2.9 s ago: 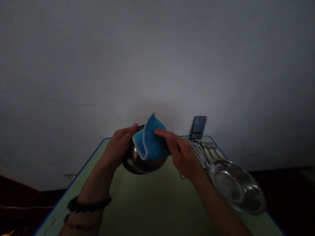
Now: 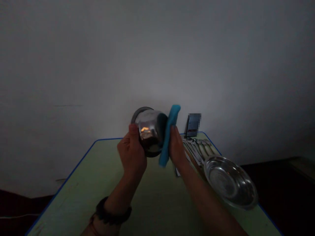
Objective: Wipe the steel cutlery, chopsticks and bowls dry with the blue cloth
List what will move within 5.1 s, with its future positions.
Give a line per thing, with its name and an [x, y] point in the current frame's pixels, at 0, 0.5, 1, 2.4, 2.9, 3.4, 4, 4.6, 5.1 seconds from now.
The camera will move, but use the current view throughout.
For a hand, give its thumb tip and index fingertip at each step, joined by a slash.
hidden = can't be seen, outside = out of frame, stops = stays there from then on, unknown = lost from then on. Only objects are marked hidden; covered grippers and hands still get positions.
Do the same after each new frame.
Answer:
stainless steel bowl: [150, 132] [160, 138] [146, 133] [156, 143] [149, 140] [142, 138] [142, 135] [141, 136] [136, 131]
blue cloth: [169, 134] [166, 132] [166, 136] [162, 131] [150, 139] [155, 134] [145, 142] [158, 132] [150, 135]
left hand: [133, 124]/[144, 139] [161, 141]/[160, 156] [164, 154]/[164, 152] [141, 128]/[152, 126] unknown
right hand: [173, 128]/[167, 124] [169, 125]/[164, 123] [167, 137]/[170, 120] [148, 142]/[148, 138] [149, 144]/[136, 142] [151, 148]/[148, 136] [142, 161]/[133, 155] [162, 139]/[166, 123] [158, 140]/[156, 140]

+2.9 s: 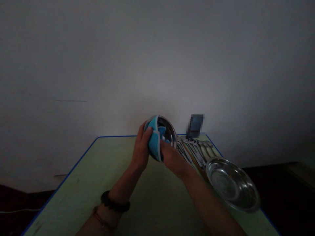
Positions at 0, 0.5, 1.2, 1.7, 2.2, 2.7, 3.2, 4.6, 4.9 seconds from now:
stainless steel bowl: [154, 139] [147, 136] [147, 133] [147, 134] [142, 129] [156, 139] [156, 160] [151, 146] [152, 132]
blue cloth: [156, 138] [160, 133] [150, 140] [162, 131] [155, 133] [168, 134] [165, 137] [171, 139] [168, 137]
right hand: [154, 142]/[141, 140] [155, 147]/[152, 134] [147, 159]/[138, 153] [166, 138]/[170, 122] [163, 138]/[160, 139] [168, 132]/[168, 135] [165, 133]/[168, 136] [169, 136]/[172, 143] [168, 131]/[169, 143]

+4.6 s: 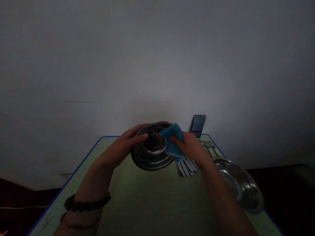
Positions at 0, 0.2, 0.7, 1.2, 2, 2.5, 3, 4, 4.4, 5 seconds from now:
stainless steel bowl: [154, 146] [155, 132] [153, 139] [157, 125] [149, 127] [143, 129] [198, 152] [229, 179] [234, 181] [234, 181]
blue cloth: [173, 140] [170, 137] [172, 140] [170, 137] [158, 148] [159, 163] [142, 155] [142, 155] [136, 154] [142, 161]
left hand: [149, 134]/[154, 125] [146, 123]/[148, 117] [148, 129]/[150, 121] [152, 129]/[146, 116] unknown
right hand: [171, 136]/[174, 143] [170, 131]/[171, 143] [171, 137]/[173, 142] [171, 131]/[171, 140] [162, 138]/[161, 144] [161, 152]/[162, 145] [225, 152]/[213, 145] [249, 166]/[244, 162] [206, 171]/[201, 163] [162, 170]/[162, 165]

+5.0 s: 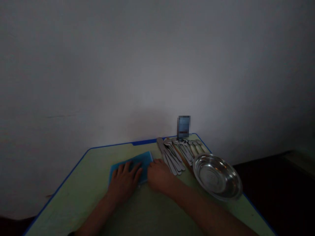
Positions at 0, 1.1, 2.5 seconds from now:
smartphone: [184, 128] [184, 127] [141, 166]
left hand: [140, 171]/[141, 163] [147, 157]/[147, 158] [127, 174]/[135, 166]
right hand: [148, 175]/[150, 170] [184, 132]/[186, 127] [143, 174]/[147, 159]

